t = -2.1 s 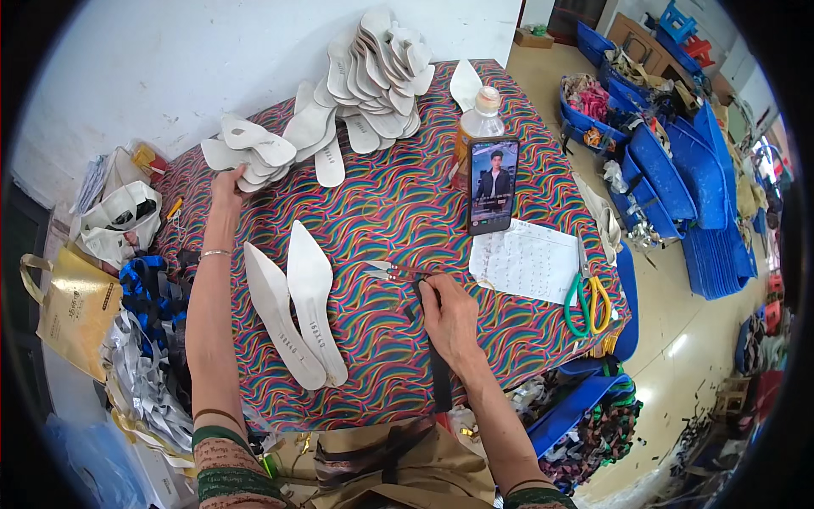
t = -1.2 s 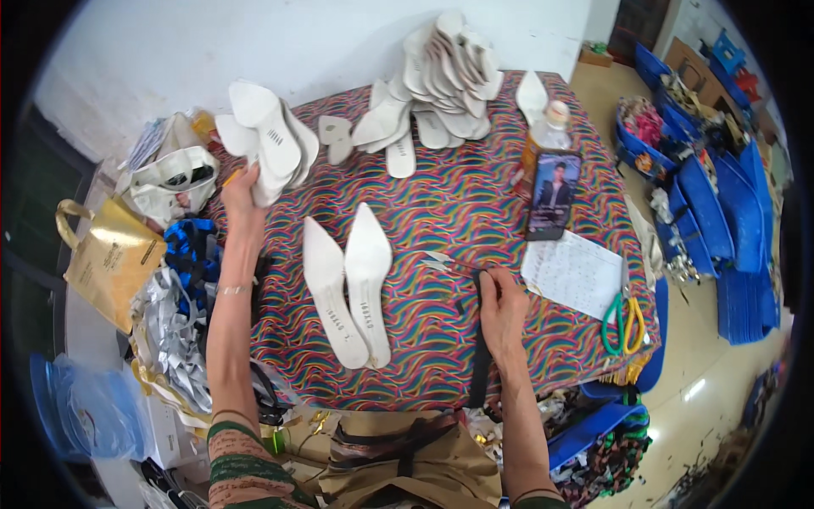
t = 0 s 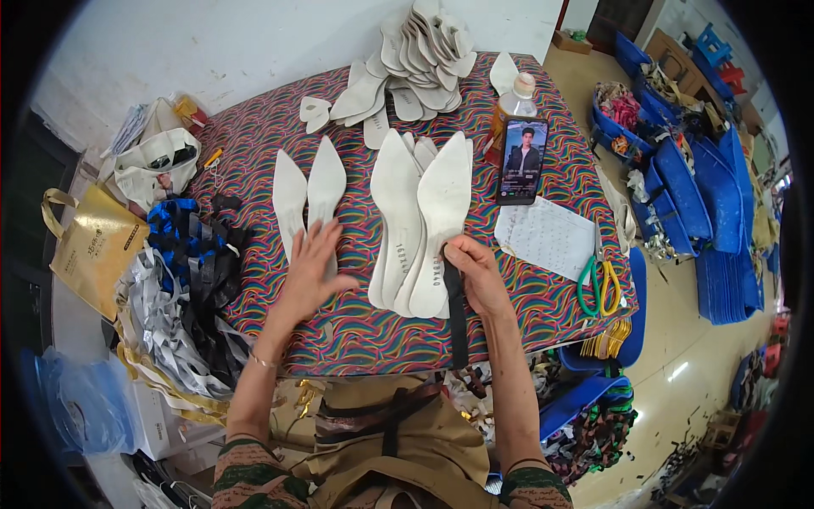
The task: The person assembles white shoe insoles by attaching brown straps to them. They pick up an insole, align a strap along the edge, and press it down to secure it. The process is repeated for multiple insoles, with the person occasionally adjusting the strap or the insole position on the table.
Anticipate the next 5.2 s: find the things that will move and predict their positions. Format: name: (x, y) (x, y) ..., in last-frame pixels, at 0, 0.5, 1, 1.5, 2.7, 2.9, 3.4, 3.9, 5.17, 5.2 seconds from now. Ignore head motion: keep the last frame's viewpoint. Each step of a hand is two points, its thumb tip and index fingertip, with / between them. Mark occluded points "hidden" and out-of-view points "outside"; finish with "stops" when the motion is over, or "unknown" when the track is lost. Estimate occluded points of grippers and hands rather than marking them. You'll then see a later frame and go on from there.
stack of white insoles: (417, 229) (399, 245) (417, 248) (417, 246) (427, 255) (425, 257) (428, 255) (424, 258) (416, 248) (411, 246)
white pointed insole: (290, 204) (282, 165) stops
white pointed insole: (326, 193) (314, 158) stops
long brown strap with black backing: (455, 312) (450, 316) (467, 310) (467, 289) (463, 300) (464, 302) (458, 297) (473, 301) (466, 312) (461, 310)
left hand: (358, 285)/(339, 228) (352, 202)/(340, 181) (415, 200)/(405, 166) (439, 182)/(417, 163) (425, 172)/(420, 176) (420, 169)/(422, 179) (403, 178)/(410, 186) (417, 188)/(413, 177) (443, 308)/(415, 259) (438, 307)/(411, 258)
right hand: (450, 248)/(442, 254) (434, 263)/(428, 267) (471, 245)/(464, 243) (473, 180)/(461, 183) (466, 178)/(456, 183) (465, 179)/(456, 181) (453, 180)/(448, 181) (496, 179)/(481, 181) (456, 319)/(463, 308) (452, 319)/(460, 309)

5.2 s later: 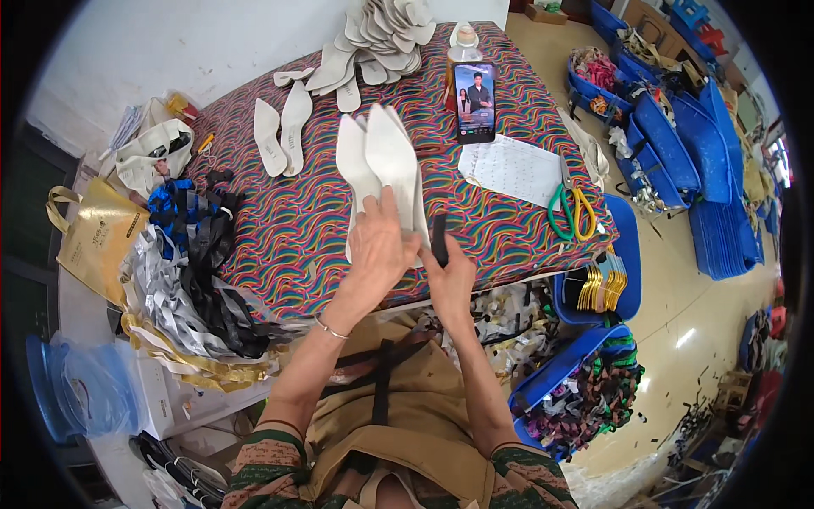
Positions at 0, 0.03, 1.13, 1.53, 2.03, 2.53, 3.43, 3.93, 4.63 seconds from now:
white pointed insole stamped 168X40: hidden hidden (310, 235) (308, 235) (306, 231) (281, 210) (337, 248) (337, 269) (379, 301)
white pointed insole stamped 168X40: hidden hidden (328, 233) (327, 234) (328, 233) (377, 171) (315, 202) stops
long brown strap with black backing: (439, 242) (435, 242) (358, 302) (328, 316) (319, 297) (470, 223) (468, 310) (543, 290) (419, 287)
left hand: (415, 236)/(383, 190) (411, 236)/(380, 191) (308, 261)/(318, 226) (299, 262)/(318, 225) (289, 249)/(309, 221) (264, 255)/(276, 222) (297, 236)/(303, 221) (322, 237)/(327, 225) (386, 291)/(394, 273)
right hand: (430, 249)/(436, 240) (427, 251)/(434, 242) (344, 295)/(353, 266) (349, 304)/(341, 261) (325, 283)/(325, 241) (452, 206)/(443, 219) (452, 296)/(426, 288) (573, 271)/(551, 266) (432, 285)/(422, 274)

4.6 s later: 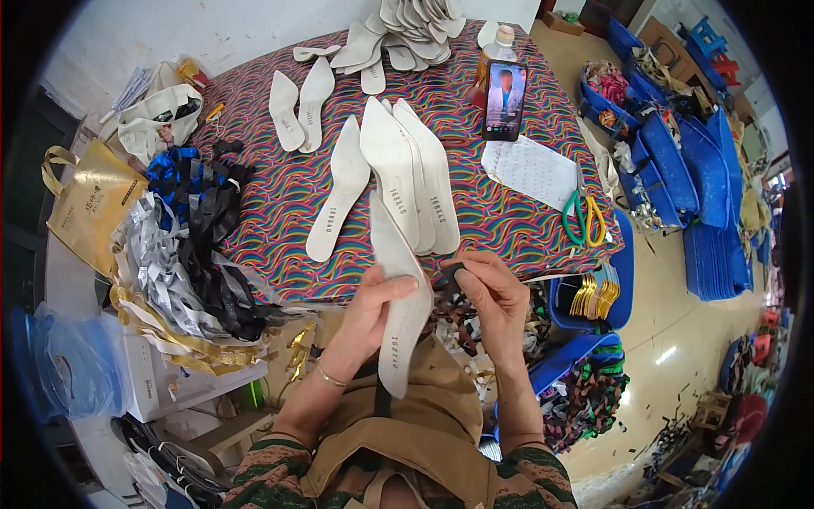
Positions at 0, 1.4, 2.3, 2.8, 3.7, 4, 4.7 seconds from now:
white pointed insole stamped 168X40: (402, 288) (397, 286) (391, 246) (375, 239) (362, 236) (345, 237) (342, 264)
long brown strap with black backing: (449, 276) (435, 274) (427, 246) (416, 248) (401, 260) (404, 289) (424, 306)
left hand: (411, 277)/(419, 260) (410, 246)/(424, 240) (414, 272)/(434, 267) (402, 266)/(420, 286) (410, 262)/(413, 258) (387, 238)/(394, 239) (404, 290)/(411, 283)
right hand: (463, 275)/(453, 263) (435, 300)/(436, 282) (427, 286)/(421, 278) (434, 303)/(432, 287) (414, 334)/(417, 294) (436, 338)/(436, 316) (425, 329)/(425, 323)

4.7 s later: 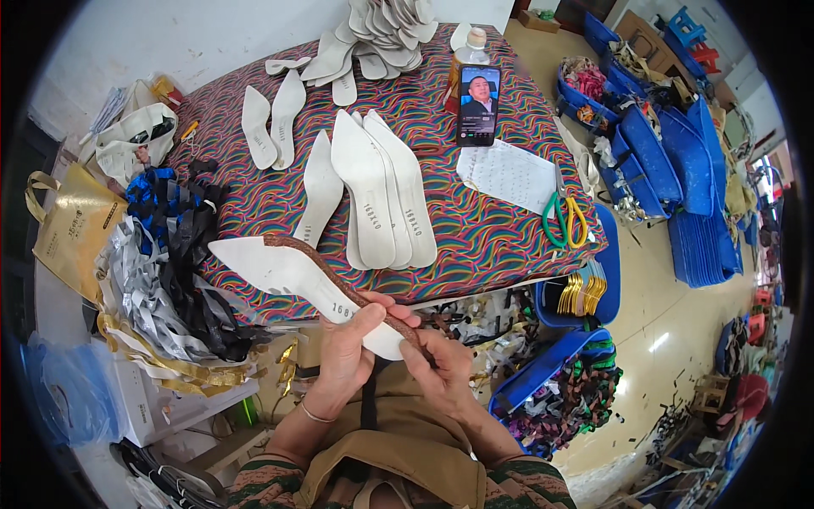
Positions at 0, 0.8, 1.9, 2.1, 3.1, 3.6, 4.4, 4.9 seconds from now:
stack of white insoles: (383, 191) (383, 191) (383, 191) (383, 191) (383, 191) (383, 191) (351, 180) (352, 182)
white pointed insole stamped 168X40: (315, 288) (381, 339) (381, 338) (381, 338) (281, 307) (242, 293) (303, 284) (303, 283)
long brown strap with black backing: (401, 324) (430, 326) (396, 321) (393, 319) (370, 342) (464, 284) (463, 218) (485, 206)
left hand: (379, 310)/(386, 303) (396, 355)/(400, 332) (383, 287)/(407, 282) (378, 286)/(405, 284) (290, 288)/(301, 291) (223, 263)/(233, 267) (294, 258)/(302, 261) (292, 252)/(303, 258)
right hand: (404, 347)/(404, 341) (460, 327)/(454, 299) (410, 357)/(412, 344) (400, 359)/(405, 348) (411, 362)/(408, 354) (652, 221)/(653, 237) (390, 180)/(396, 158) (428, 166)/(428, 158)

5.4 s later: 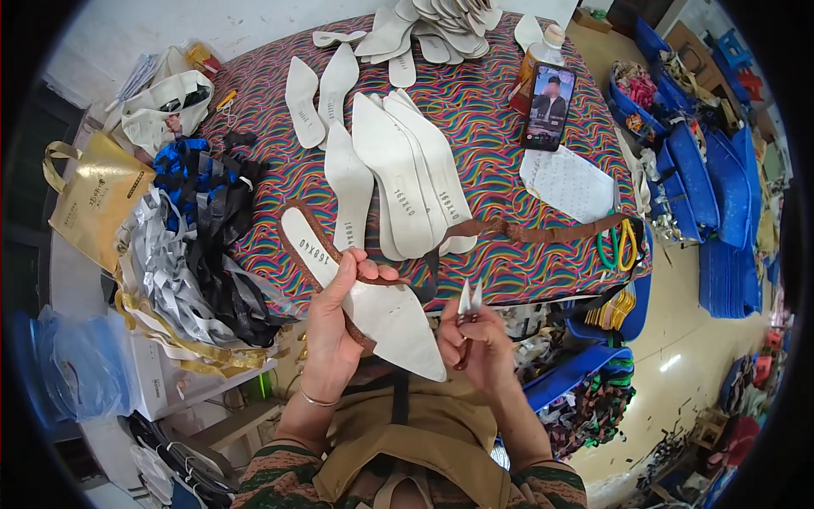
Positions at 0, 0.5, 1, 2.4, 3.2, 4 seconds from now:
white pointed insole stamped 168X40: (360, 293) (347, 307) (350, 317) (375, 294) (442, 335) (437, 324)
long brown strap with black backing: (515, 232) (510, 234) (514, 235) (559, 238) stops
small red thread snips: (468, 309) (433, 331) (417, 319) (459, 334) (492, 317) (478, 315)
left hand: (343, 257)/(360, 256) (330, 268)/(342, 265) (324, 279)/(343, 278) (409, 307)/(411, 275) (460, 344)/(463, 338) (453, 332)/(450, 324)
right hand: (469, 327)/(449, 315) (443, 314)/(413, 312) (418, 319)/(413, 321) (437, 327)/(455, 340) (457, 307)/(457, 320) (455, 306)/(448, 307)

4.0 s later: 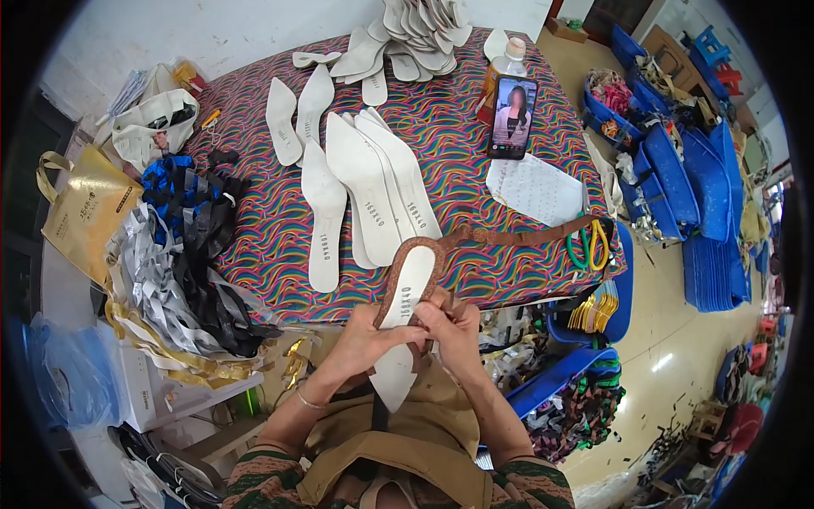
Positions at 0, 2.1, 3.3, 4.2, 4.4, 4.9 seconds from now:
white pointed insole stamped 168X40: (404, 323) (259, 228) stops
white pointed insole stamped 168X40: (324, 214) (324, 214) (321, 212) (356, 303) (362, 317) (363, 320)
long brown strap with black backing: (519, 238) (495, 238) (520, 281) (518, 282) (523, 284) (525, 283)
small red thread snips: (445, 316) (427, 291) (399, 251) (449, 315) (441, 311) (448, 311)
left hand: (422, 332)/(420, 326) (362, 303)/(363, 290) (327, 212)/(288, 184) (363, 289)/(399, 278) (367, 298)/(386, 281) (377, 300)/(381, 287)
right hand: (422, 308)/(417, 309) (421, 286)/(412, 275) (383, 244)/(384, 235) (411, 300)/(408, 287) (409, 302)/(405, 284) (416, 300)/(411, 285)

